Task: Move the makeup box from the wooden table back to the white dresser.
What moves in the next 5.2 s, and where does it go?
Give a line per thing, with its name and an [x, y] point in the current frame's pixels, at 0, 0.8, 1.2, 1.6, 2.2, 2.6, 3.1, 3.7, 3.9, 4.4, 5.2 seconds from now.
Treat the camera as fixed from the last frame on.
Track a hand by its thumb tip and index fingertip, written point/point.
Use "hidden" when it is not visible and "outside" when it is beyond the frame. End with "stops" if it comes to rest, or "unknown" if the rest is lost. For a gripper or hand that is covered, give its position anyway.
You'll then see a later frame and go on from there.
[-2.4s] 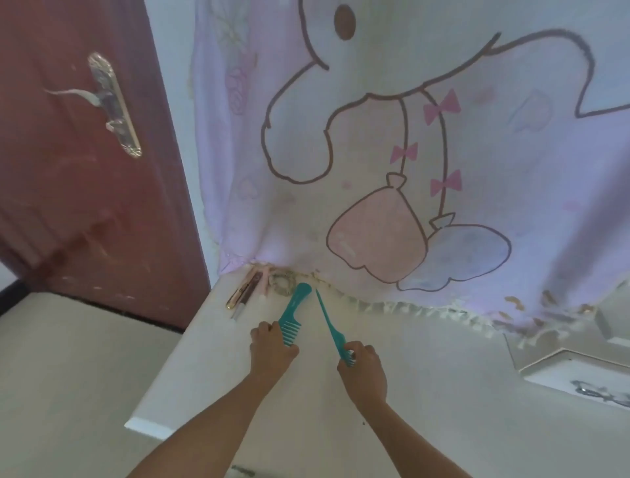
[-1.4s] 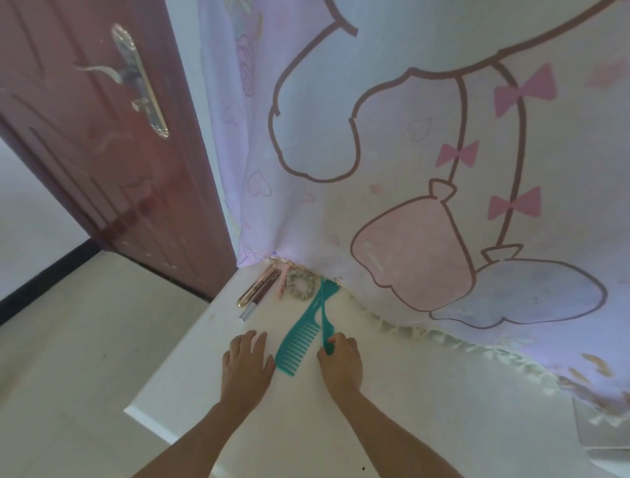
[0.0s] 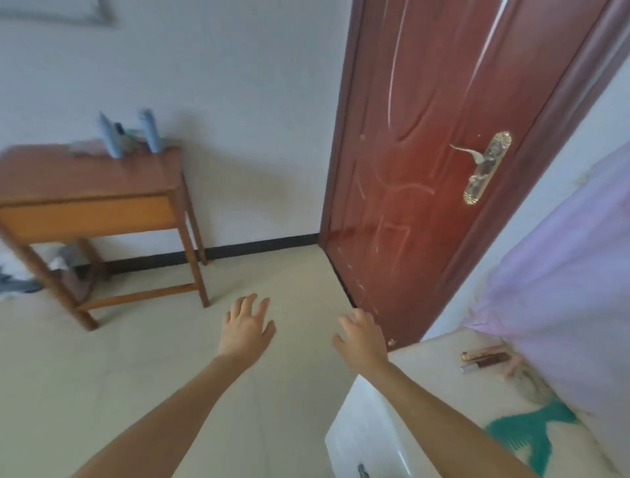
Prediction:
dark makeup box with label: [77, 148] [77, 148] [77, 148] [77, 148] [77, 148] [77, 148] [77, 148] [77, 148] [77, 148] [77, 148] [58, 156]
pinkish-brown makeup box: [93, 147] [93, 147] [93, 147] [93, 147] [93, 147] [93, 147] [93, 147] [93, 147] [93, 147] [90, 145] [79, 147]
left hand: [273, 312]/[266, 287] outside unknown
right hand: [337, 330]/[342, 321] outside outside outside outside outside outside/[4, 116] [43, 140]/[50, 136] [50, 144]/[56, 140] [72, 143]/[84, 141] [59, 143]/[79, 132]

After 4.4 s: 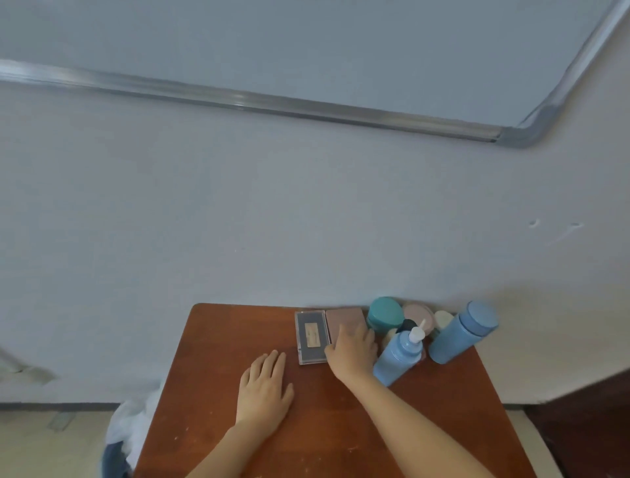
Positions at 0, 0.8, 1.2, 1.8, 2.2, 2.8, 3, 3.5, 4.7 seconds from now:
dark makeup box with label: [312, 336] [292, 344] [292, 337] [190, 359] [215, 390] outside hidden hidden hidden
pinkish-brown makeup box: [345, 327] [333, 338] [340, 321] [279, 352] [276, 447] hidden hidden hidden hidden
left hand: [291, 396]/[282, 388] [312, 359]/[277, 324] [305, 356]/[278, 317] [202, 386]/[166, 337] [208, 432]/[203, 364] unknown
right hand: [332, 342]/[342, 327] [319, 353]/[344, 314] [325, 339]/[350, 298] [268, 381]/[283, 325] outside/[292, 425] unknown

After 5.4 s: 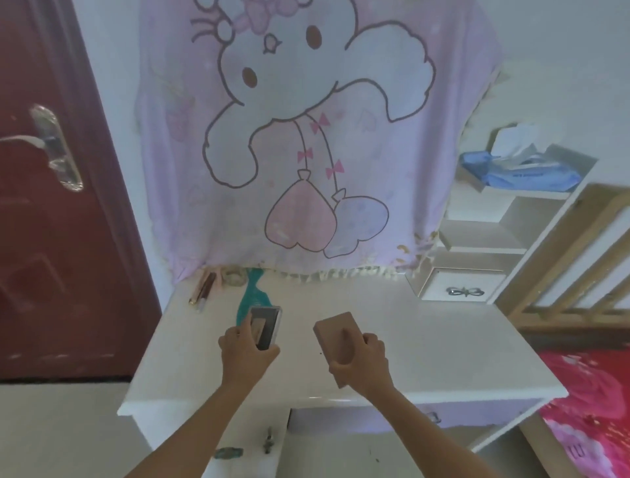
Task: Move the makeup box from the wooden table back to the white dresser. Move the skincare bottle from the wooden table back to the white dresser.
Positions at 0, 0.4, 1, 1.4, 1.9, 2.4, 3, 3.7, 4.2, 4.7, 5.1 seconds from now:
dark makeup box with label: [262, 327] [276, 297] [274, 284] stops
pinkish-brown makeup box: [340, 343] [332, 315] [310, 290] [297, 286] stops
left hand: [274, 344]/[248, 314] [291, 303]/[263, 285] [292, 297]/[274, 289] [276, 301]/[266, 308] [229, 326]/[217, 330] outside unknown
right hand: [330, 360]/[345, 328] [324, 325]/[335, 306] [304, 298]/[313, 282] [297, 288]/[303, 277] [283, 298]/[286, 287] [137, 371]/[151, 371] unknown

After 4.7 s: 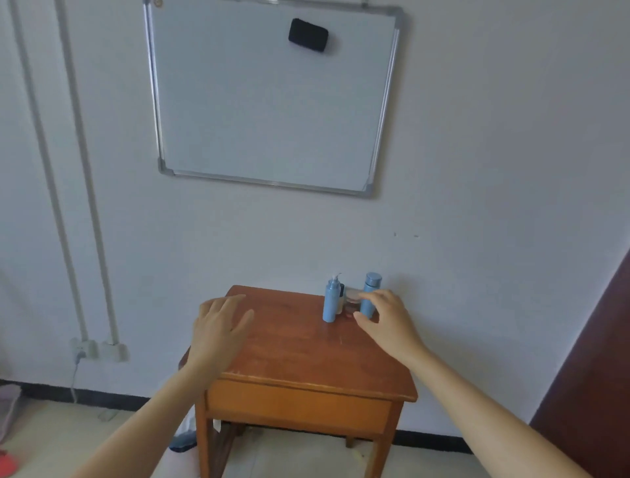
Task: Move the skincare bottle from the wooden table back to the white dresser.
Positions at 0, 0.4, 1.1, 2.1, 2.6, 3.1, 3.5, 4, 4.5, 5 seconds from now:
blue pump bottle: [332, 300] [332, 300] [330, 301] [327, 313] [330, 318] [341, 339] [380, 399] outside hidden hidden
blue bottle with flat cap: [371, 293] [371, 293] [371, 297] [376, 311] [385, 325] [396, 392] outside hidden hidden hidden
left hand: [247, 307]/[242, 291] [295, 285]/[293, 277] [342, 291]/[329, 278] [339, 306]/[330, 289] [340, 313]/[334, 297] [339, 338]/[345, 321] [367, 404]/[381, 383] outside unknown
right hand: [358, 313]/[358, 302] [369, 304]/[376, 295] [374, 288]/[377, 280] [367, 302]/[381, 282] [374, 314]/[390, 295] [373, 367]/[410, 362] outside unknown

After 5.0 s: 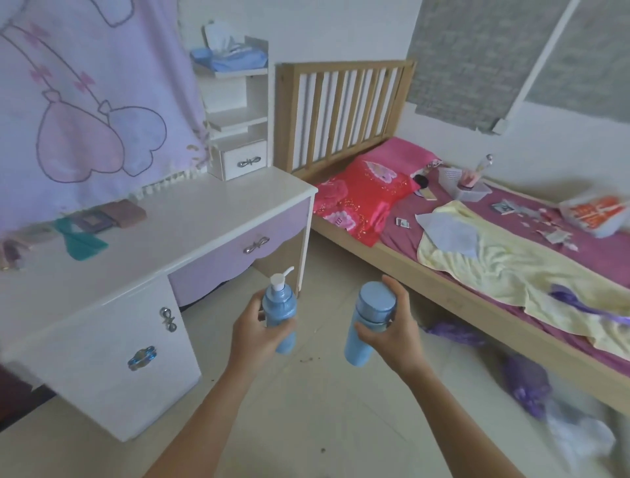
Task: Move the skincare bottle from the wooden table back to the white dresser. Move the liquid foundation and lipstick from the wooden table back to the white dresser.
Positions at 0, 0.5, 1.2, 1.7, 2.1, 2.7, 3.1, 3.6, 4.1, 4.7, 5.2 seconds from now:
blue pump bottle: [280, 312] [307, 217] [220, 179] [193, 156] [182, 161] [180, 159] [180, 161] [183, 162] [183, 162] hidden hidden
blue bottle with flat cap: [369, 321] [360, 210] [270, 168] [227, 155] [208, 155] [202, 158] [202, 158] [202, 158] [202, 158] hidden hidden
left hand: [297, 321]/[283, 299] [319, 218]/[300, 209] [228, 182]/[212, 171] [203, 159]/[184, 153] [190, 165]/[173, 161] [189, 165]/[175, 162] [191, 167]/[174, 165] [167, 176]/[141, 178] [178, 246]/[157, 262] [356, 438]/outside outside
right hand: [354, 328]/[379, 281] [351, 217]/[361, 182] [262, 170]/[266, 143] [222, 158]/[221, 137] [202, 159]/[199, 140] [197, 162]/[199, 145] [198, 164]/[205, 150] [192, 177]/[193, 167] [182, 217]/[153, 213] [282, 362]/[249, 392] outside

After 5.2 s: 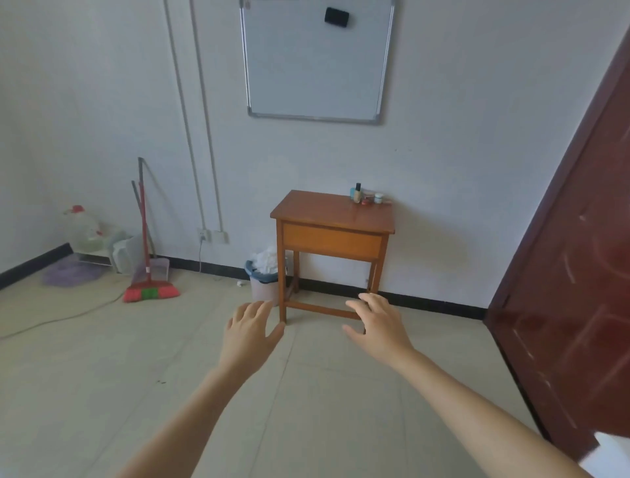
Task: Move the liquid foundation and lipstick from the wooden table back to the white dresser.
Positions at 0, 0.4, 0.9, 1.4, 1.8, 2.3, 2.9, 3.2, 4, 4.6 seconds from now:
beige foundation bottle with black cap: [357, 194] [357, 194] [357, 194] [357, 194] [357, 194] [357, 194] [356, 194] [356, 196] [351, 196] [406, 213]
small red lipstick pot: [364, 202] [364, 202] [364, 202] [364, 202] [364, 202] [364, 202] [364, 202] [363, 204] [376, 203] [426, 227]
left hand: [282, 316]/[273, 293] [298, 245]/[286, 228] [292, 210]/[286, 201] [320, 206]/[316, 198] [343, 195]/[338, 191] [347, 197]/[342, 194] [357, 195]/[353, 192] [360, 196]/[356, 193] [356, 197]/[354, 194] [404, 213]/[407, 210]
right hand: [342, 322]/[346, 297] [348, 255]/[349, 241] [333, 222]/[335, 214] [352, 215]/[356, 210] [369, 203]/[372, 200] [364, 203]/[366, 200] [364, 201]/[368, 197] [360, 204]/[361, 201] [372, 202]/[374, 199] [419, 227]/[423, 222]

